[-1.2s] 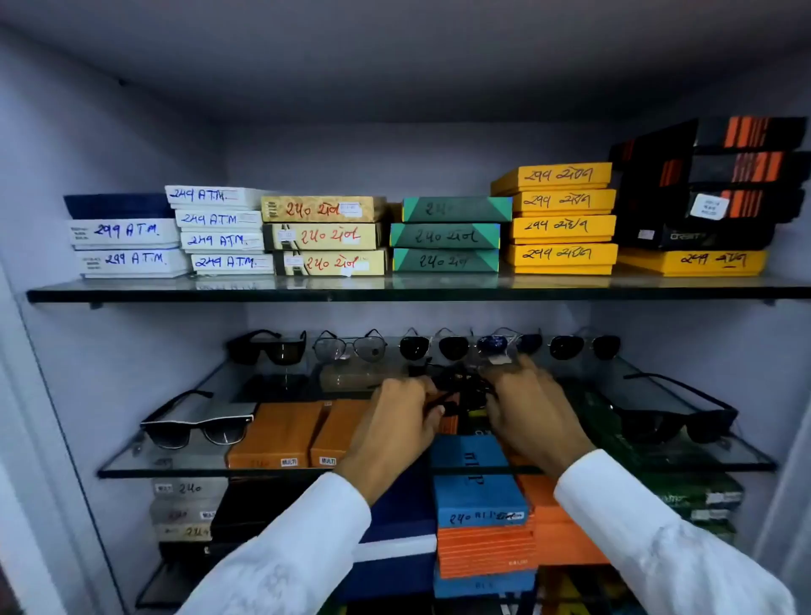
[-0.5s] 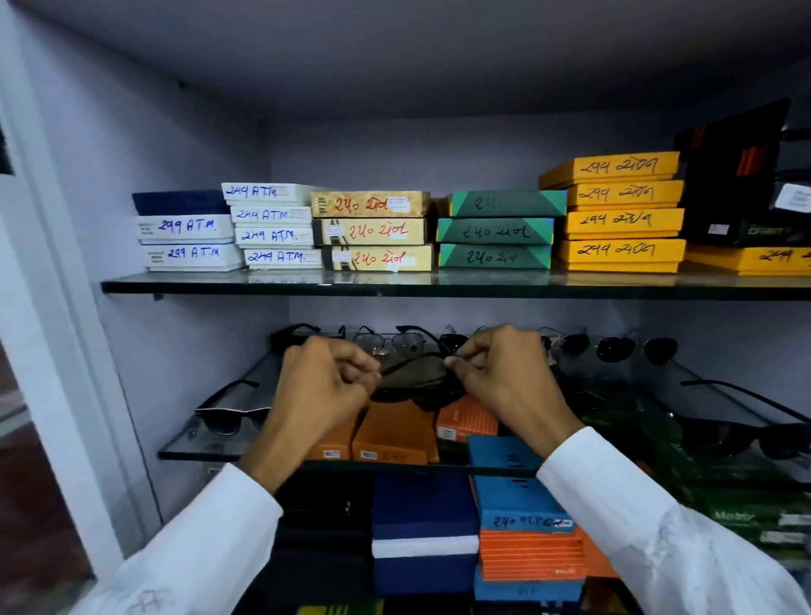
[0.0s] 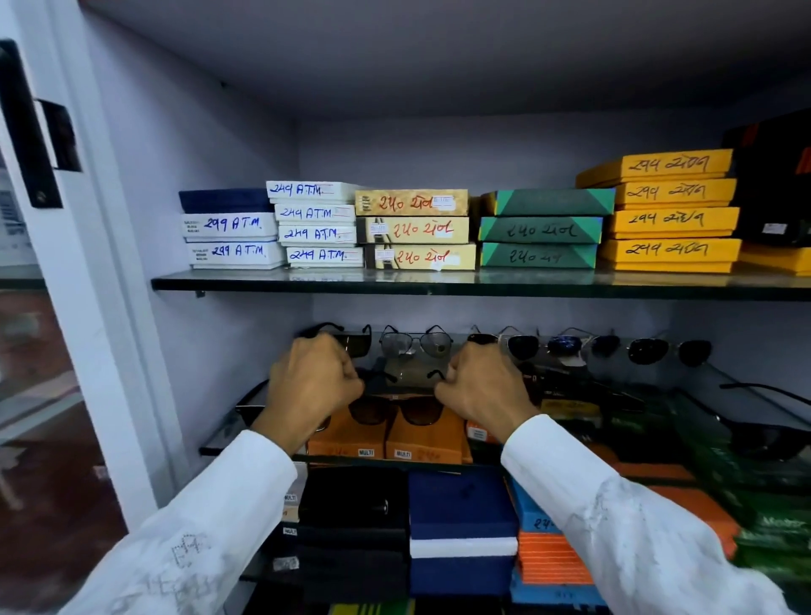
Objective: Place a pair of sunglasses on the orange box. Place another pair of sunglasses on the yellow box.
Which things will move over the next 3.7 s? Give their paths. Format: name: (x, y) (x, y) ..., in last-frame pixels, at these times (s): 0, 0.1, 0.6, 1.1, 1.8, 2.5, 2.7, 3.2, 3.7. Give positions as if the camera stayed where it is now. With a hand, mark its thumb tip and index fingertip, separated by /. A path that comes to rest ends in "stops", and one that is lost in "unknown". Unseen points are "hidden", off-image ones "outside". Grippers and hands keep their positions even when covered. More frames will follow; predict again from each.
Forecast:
square sunglasses with tinted lenses: hidden hidden hidden (488, 379) (537, 398) (525, 421) (533, 424) (533, 424) hidden
black sunglasses: hidden hidden hidden hidden hidden (558, 375) (558, 375) (612, 378) (681, 397)
left hand: (352, 377)/(356, 380) (354, 381)/(357, 382) (371, 384)/(366, 379) (474, 373)/(464, 368) (492, 363)/(488, 364) (478, 390)/(471, 391) (511, 379)/(484, 388) (573, 360)/(559, 340) (592, 366)/(593, 366)
right hand: (442, 383)/(452, 388) (442, 388)/(453, 391) (450, 381)/(474, 395) (507, 366)/(493, 359) (554, 372)/(577, 379) (542, 393)/(561, 393) (575, 361)/(599, 382) (621, 373)/(607, 357) (692, 369)/(692, 355)

